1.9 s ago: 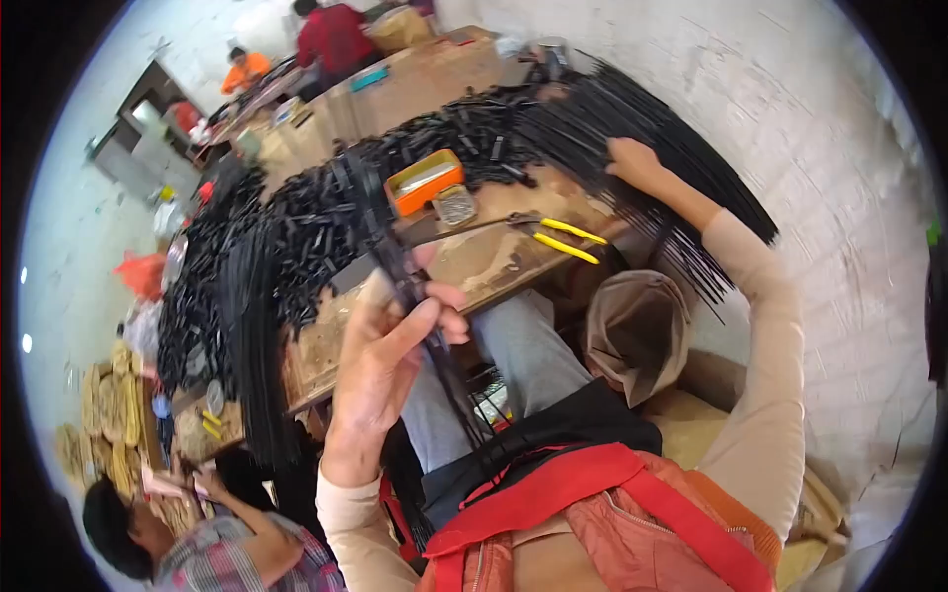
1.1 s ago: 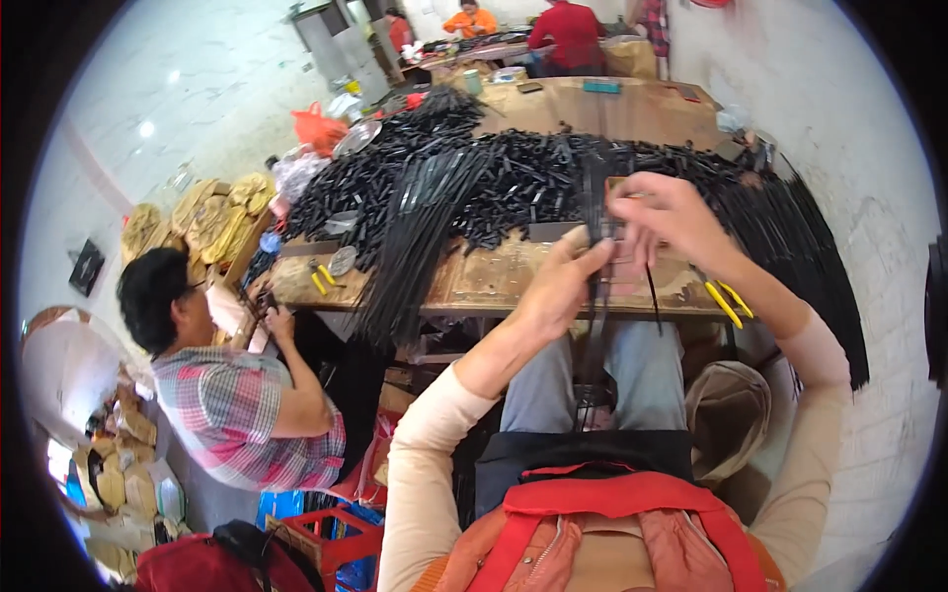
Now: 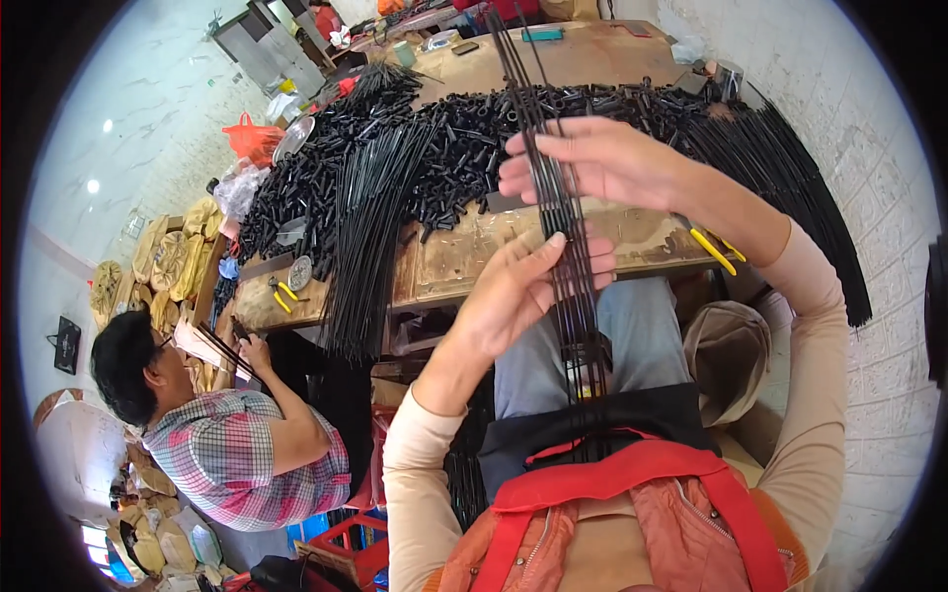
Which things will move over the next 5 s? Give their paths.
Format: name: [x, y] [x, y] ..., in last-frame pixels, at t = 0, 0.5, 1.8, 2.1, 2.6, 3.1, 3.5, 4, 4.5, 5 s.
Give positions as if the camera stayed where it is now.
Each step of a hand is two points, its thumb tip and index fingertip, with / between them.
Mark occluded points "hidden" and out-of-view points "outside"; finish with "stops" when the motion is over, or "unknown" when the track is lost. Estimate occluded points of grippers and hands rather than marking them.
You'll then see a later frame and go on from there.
bundle of black umbrella ribs: [563, 229] [574, 199] [551, 261] [578, 275] [563, 262] [565, 261] [557, 258] [590, 281] [598, 272] [584, 256]
left hand: [564, 234]/[590, 220] [555, 177]/[595, 181] [518, 252]/[546, 256] [539, 160]/[576, 174] [553, 293]/[559, 275] [530, 301]/[532, 288] [578, 297]/[578, 282] [595, 300]/[602, 294] [606, 298]/[612, 291] [602, 292]/[607, 285]
right hand: [541, 140]/[510, 154] [545, 131]/[519, 130] [555, 284]/[543, 272] [581, 318]/[569, 306] [564, 287]/[553, 274] [565, 284]/[555, 273] [562, 277]/[552, 269] [576, 192]/[579, 197] [575, 183]/[580, 189] [588, 126]/[570, 125]

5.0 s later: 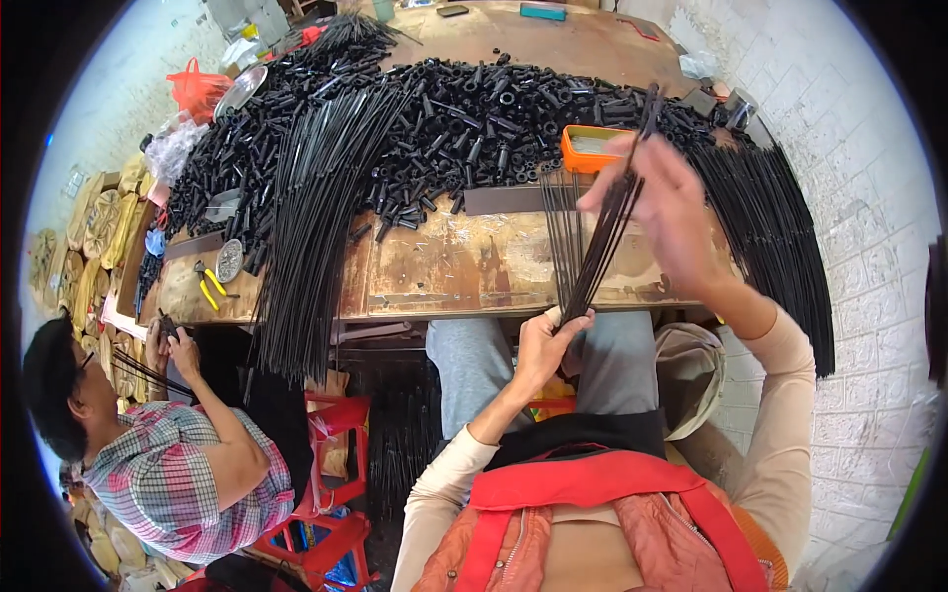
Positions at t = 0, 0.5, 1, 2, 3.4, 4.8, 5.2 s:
bundle of black umbrella ribs: [581, 293] [582, 291] [548, 263] [522, 243] [588, 310] [623, 258] [651, 299]
single black umbrella rib: hidden hidden hidden hidden hidden [707, 387] [675, 395]
left hand: [583, 322]/[587, 314] [579, 318]/[583, 312] [567, 293]/[571, 280] [542, 265]/[544, 250] [598, 266]/[613, 222] [637, 255]/[629, 212] [669, 291]/[672, 278]

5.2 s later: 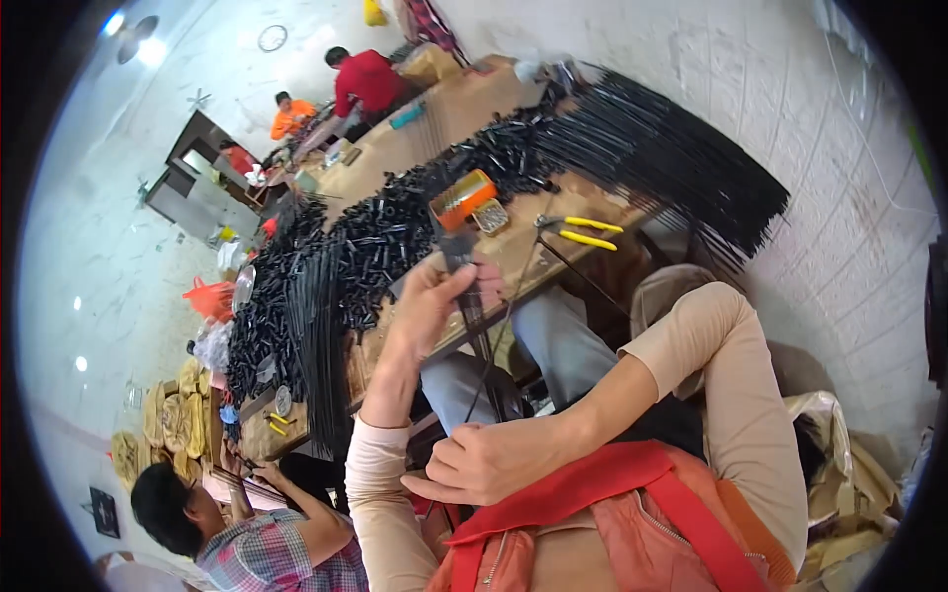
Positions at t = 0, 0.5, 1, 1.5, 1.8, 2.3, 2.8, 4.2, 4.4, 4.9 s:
bundle of black umbrella ribs: [465, 281] [408, 257] [420, 288] [423, 295] [441, 301] [456, 314] [437, 307] [418, 283] stops
left hand: [468, 268]/[478, 257] [417, 257]/[429, 239] [415, 295]/[443, 282] [403, 283]/[438, 268] [393, 301]/[430, 280] [415, 302]/[419, 289] [411, 307]/[409, 289] [430, 287]/[423, 263] [419, 280]/[416, 262] [416, 282]/[415, 266]
right hand: [463, 477]/[411, 476] [497, 446]/[472, 445] [390, 222]/[376, 223] [371, 249]/[362, 253] [438, 336]/[430, 330] [458, 335]/[449, 334] [465, 342]/[450, 333] [453, 214]/[427, 213] [467, 250]/[418, 255] [470, 256]/[419, 258]

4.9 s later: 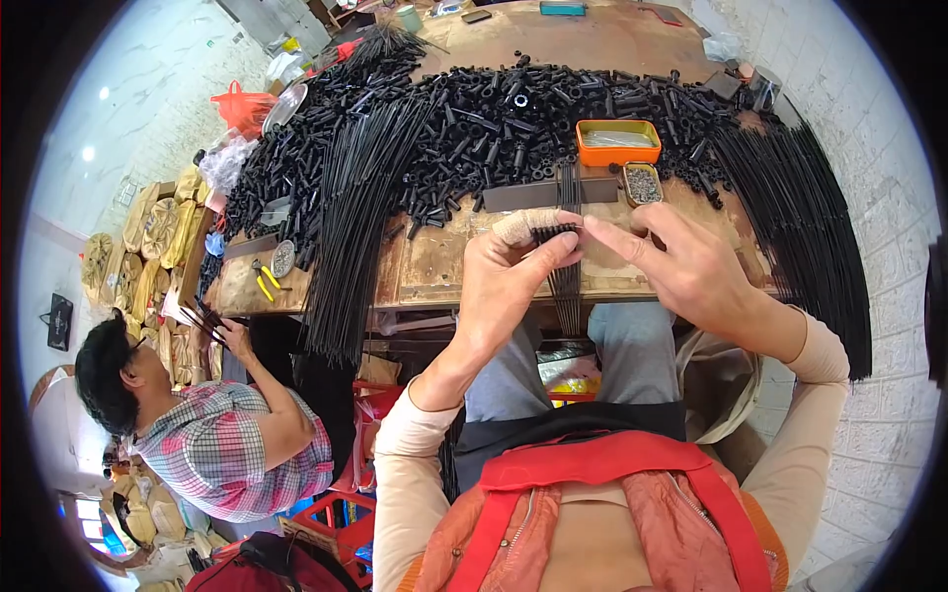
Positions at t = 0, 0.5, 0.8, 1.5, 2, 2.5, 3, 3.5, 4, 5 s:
thin silver wire: [578, 225] [578, 229] [563, 228] [559, 270] [571, 349] [563, 345] [556, 341] [589, 310] hidden hidden
left hand: [566, 240]/[575, 219] [568, 247]/[573, 221] [567, 248]/[573, 222] [574, 314]/[589, 250] [557, 293]/[599, 261] unknown
right hand: [650, 254]/[600, 222] [629, 251]/[606, 221] [660, 239]/[633, 209] [630, 158]/[623, 147] [623, 144]/[621, 144] [605, 183]/[590, 171] [596, 183]/[582, 168] [604, 171]/[599, 164] [611, 142]/[606, 137] [608, 184]/[588, 173]

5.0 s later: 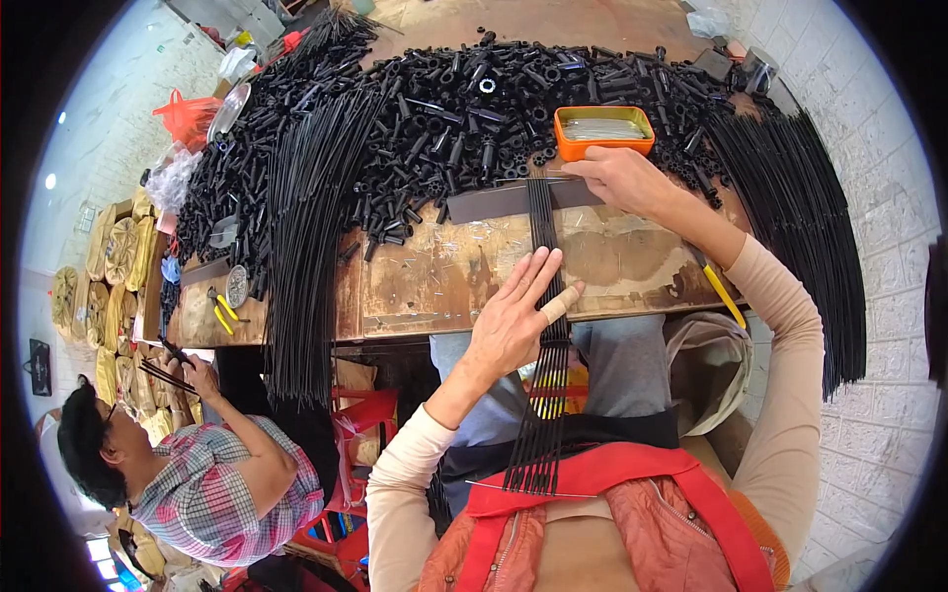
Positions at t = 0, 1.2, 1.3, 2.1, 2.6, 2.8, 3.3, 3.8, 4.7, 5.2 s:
bundle of black umbrella ribs: hidden [549, 334] [549, 334] hidden hidden [551, 336] [550, 328] [588, 256] [583, 293] [581, 311]
thin silver wire: hidden [532, 494] [531, 494] hidden hidden [533, 497] [534, 471] hidden hidden hidden
right hand: [593, 181]/[570, 169] [584, 176]/[574, 169] [583, 176]/[575, 169] [579, 174]/[576, 170] [567, 173]/[559, 167] [557, 174]/[549, 164] [576, 169]/[566, 150] [572, 317]/[558, 318] [612, 112]/[631, 130] [574, 321]/[561, 350]

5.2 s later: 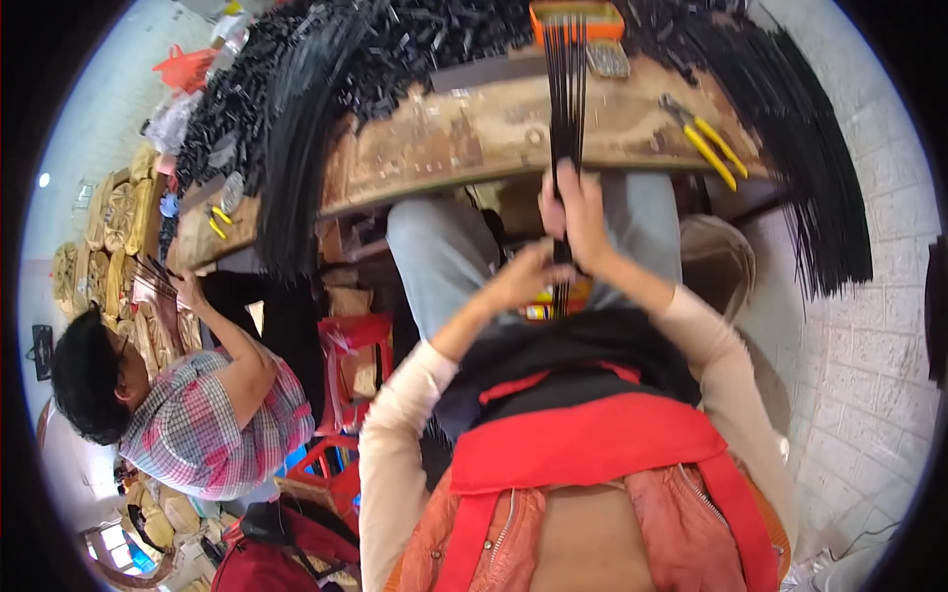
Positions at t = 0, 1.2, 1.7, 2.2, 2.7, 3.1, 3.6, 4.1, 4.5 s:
bundle of black umbrella ribs: [566, 170] [545, 178] [543, 185] [560, 277] [573, 380] [581, 347] [571, 305] [566, 310] [565, 312]
thin silver wire: hidden hidden hidden hidden [527, 237] [563, 211] [542, 191] [537, 196] [537, 197]
thin silver wire: hidden hidden hidden hidden [523, 227] [561, 202] [539, 183] stops
black plastic umbrella runner: hidden [366, 46] [396, 58] [522, 270] [440, 231] [449, 226] [456, 205] [459, 211] [464, 221]
left hand: [567, 272]/[568, 260] [390, 58]/[388, 59] [424, 59]/[412, 59] [605, 195]/[616, 157] [446, 200]/[454, 189] [461, 195]/[468, 185] [465, 171]/[473, 164] [468, 179]/[475, 170] [482, 193]/[488, 188]
right hand: [556, 166]/[547, 202] [537, 197]/[530, 184] [534, 196]/[528, 185] [534, 242]/[521, 247] [534, 280]/[526, 279] [565, 263]/[556, 262] [542, 241]/[537, 239] [536, 250]/[531, 246] [536, 249]/[530, 247]

